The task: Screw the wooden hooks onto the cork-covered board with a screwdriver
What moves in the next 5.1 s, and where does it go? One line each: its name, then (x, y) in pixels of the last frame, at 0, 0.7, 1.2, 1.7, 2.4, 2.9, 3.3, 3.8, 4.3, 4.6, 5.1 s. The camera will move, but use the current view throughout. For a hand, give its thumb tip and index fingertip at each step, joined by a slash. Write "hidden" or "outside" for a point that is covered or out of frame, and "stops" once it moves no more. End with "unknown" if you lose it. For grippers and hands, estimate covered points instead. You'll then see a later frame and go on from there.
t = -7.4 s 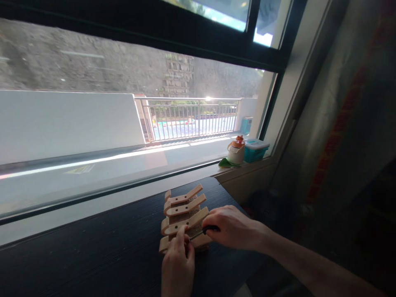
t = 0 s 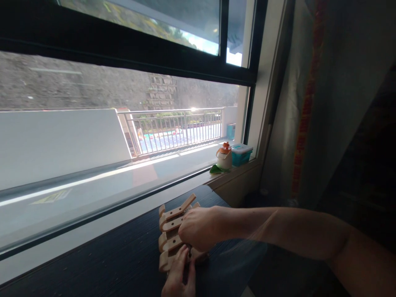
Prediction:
black-handled screwdriver: (189, 249) (190, 249) (191, 242) (191, 236) (205, 222) (214, 223) (208, 225) (205, 226) (201, 222) stops
board with wooden hooks: (183, 238) (182, 238) (181, 236) (181, 236) (182, 235) (184, 230) (185, 227) (184, 229) stops
left hand: (190, 262)/(188, 249) (186, 257)/(188, 248) (184, 256)/(186, 246) (185, 258)/(186, 245) (186, 258)/(186, 246) (191, 247)/(195, 244) (192, 241)/(193, 252) (186, 231)/(189, 237) unknown
right hand: (194, 245)/(197, 243) (187, 238)/(192, 241) (187, 232)/(189, 235) (192, 227)/(189, 229) (208, 221)/(204, 219) (213, 230)/(208, 223) (206, 232)/(203, 232) (205, 235)/(200, 234) (201, 228)/(197, 230) stops

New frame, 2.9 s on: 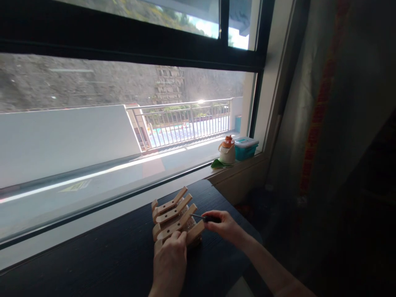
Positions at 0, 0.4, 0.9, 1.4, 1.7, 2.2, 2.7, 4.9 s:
black-handled screwdriver: (206, 219) (199, 221) (197, 222) (194, 217) (195, 218) (195, 218) (196, 218) hidden
left hand: (181, 241)/(187, 237) (181, 236)/(183, 246) (176, 226)/(179, 232) unknown
right hand: (203, 226)/(200, 219) (196, 228)/(194, 227) (195, 230)/(192, 228) (193, 224)/(189, 225) stops

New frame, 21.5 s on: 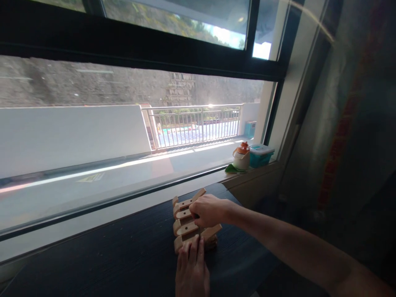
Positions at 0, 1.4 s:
left hand: (199, 262)/(203, 239) (217, 272)/(210, 250)

